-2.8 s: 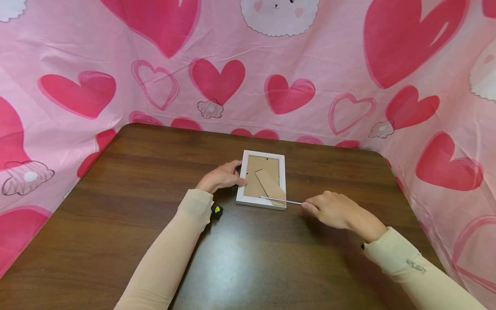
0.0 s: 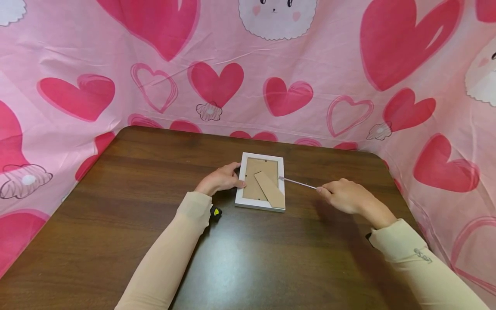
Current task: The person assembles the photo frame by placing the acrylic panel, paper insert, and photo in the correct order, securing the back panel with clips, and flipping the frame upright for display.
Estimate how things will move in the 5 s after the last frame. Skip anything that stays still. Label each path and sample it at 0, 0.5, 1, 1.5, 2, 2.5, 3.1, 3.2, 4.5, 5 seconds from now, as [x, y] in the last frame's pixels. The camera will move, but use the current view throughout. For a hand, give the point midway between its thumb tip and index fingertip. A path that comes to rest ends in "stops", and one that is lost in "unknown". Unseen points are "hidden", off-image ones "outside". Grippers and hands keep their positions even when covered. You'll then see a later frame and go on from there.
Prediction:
screwdriver with black and yellow handle: [320, 189] [319, 189] [318, 189] [317, 187] [314, 185] [314, 196] [309, 204] [307, 206] [289, 204] [290, 202]
right hand: [318, 191] [318, 191] [321, 196] [323, 194] [321, 193] [319, 206] [301, 205] [298, 208] [292, 217] [295, 212]

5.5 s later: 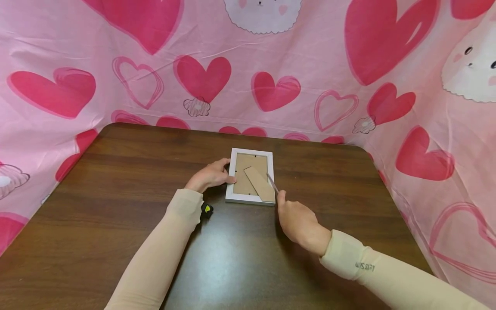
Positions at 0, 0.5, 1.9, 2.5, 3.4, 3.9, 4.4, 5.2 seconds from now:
screwdriver with black and yellow handle: [280, 195] [279, 195] [302, 168] [300, 167] [299, 167] stops
right hand: [285, 204] [285, 202] [304, 172] [306, 171] [303, 171] stops

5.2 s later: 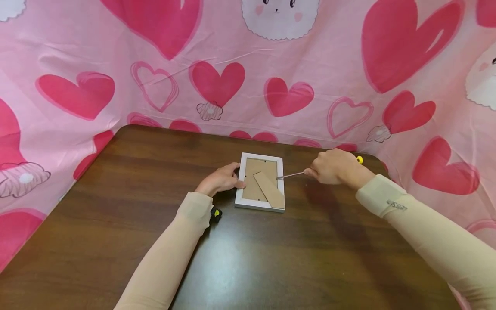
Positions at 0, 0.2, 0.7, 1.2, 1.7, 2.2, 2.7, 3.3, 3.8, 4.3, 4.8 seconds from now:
screwdriver with black and yellow handle: [309, 171] [308, 169] [307, 168] [303, 166] [301, 165] [295, 165] [288, 164] [283, 162] [281, 162] [290, 163] [324, 169]
right hand: [315, 176] [314, 174] [313, 172] [310, 169] [308, 168] [304, 164] [294, 159] [286, 158] [289, 154] [293, 162] [324, 174]

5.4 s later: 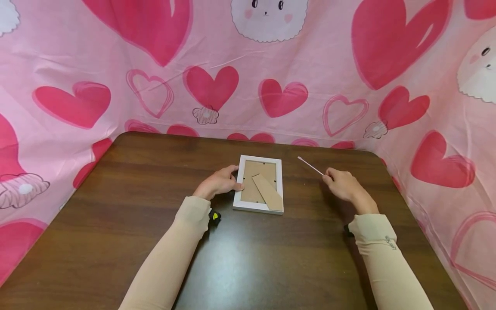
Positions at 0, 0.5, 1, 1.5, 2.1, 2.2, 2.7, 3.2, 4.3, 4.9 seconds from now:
white photo frame: [260, 183] [259, 184] [259, 184] [259, 184] [260, 183] [260, 183] [260, 183] [260, 183] [256, 175] [255, 170]
screwdriver with black and yellow handle: [327, 177] [331, 183] [331, 186] [332, 188] [334, 190] stops
left hand: [241, 177] [240, 177] [240, 177] [240, 178] [238, 187] [238, 190] [237, 192] [237, 194] [237, 178] [240, 170]
right hand: [326, 180] [329, 186] [331, 188] [329, 181] [303, 163] [300, 161] [283, 160] [280, 166] [274, 166] [275, 160]

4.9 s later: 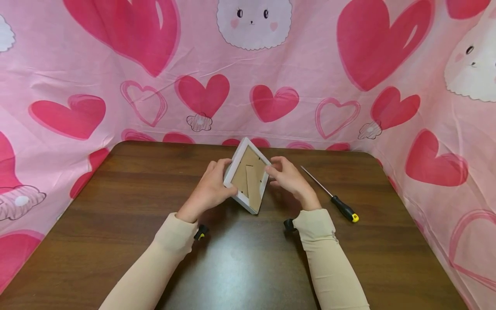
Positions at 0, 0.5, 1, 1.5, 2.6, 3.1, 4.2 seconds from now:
white photo frame: [248, 175] [248, 174] [254, 175] [258, 176] [262, 177] [263, 180] [262, 183]
left hand: [233, 175] [238, 174] [247, 180] [256, 186] [270, 197] [267, 196] [252, 199]
right hand: [268, 164] [266, 156] [270, 152] [273, 150] [276, 157] [278, 159] [282, 163]

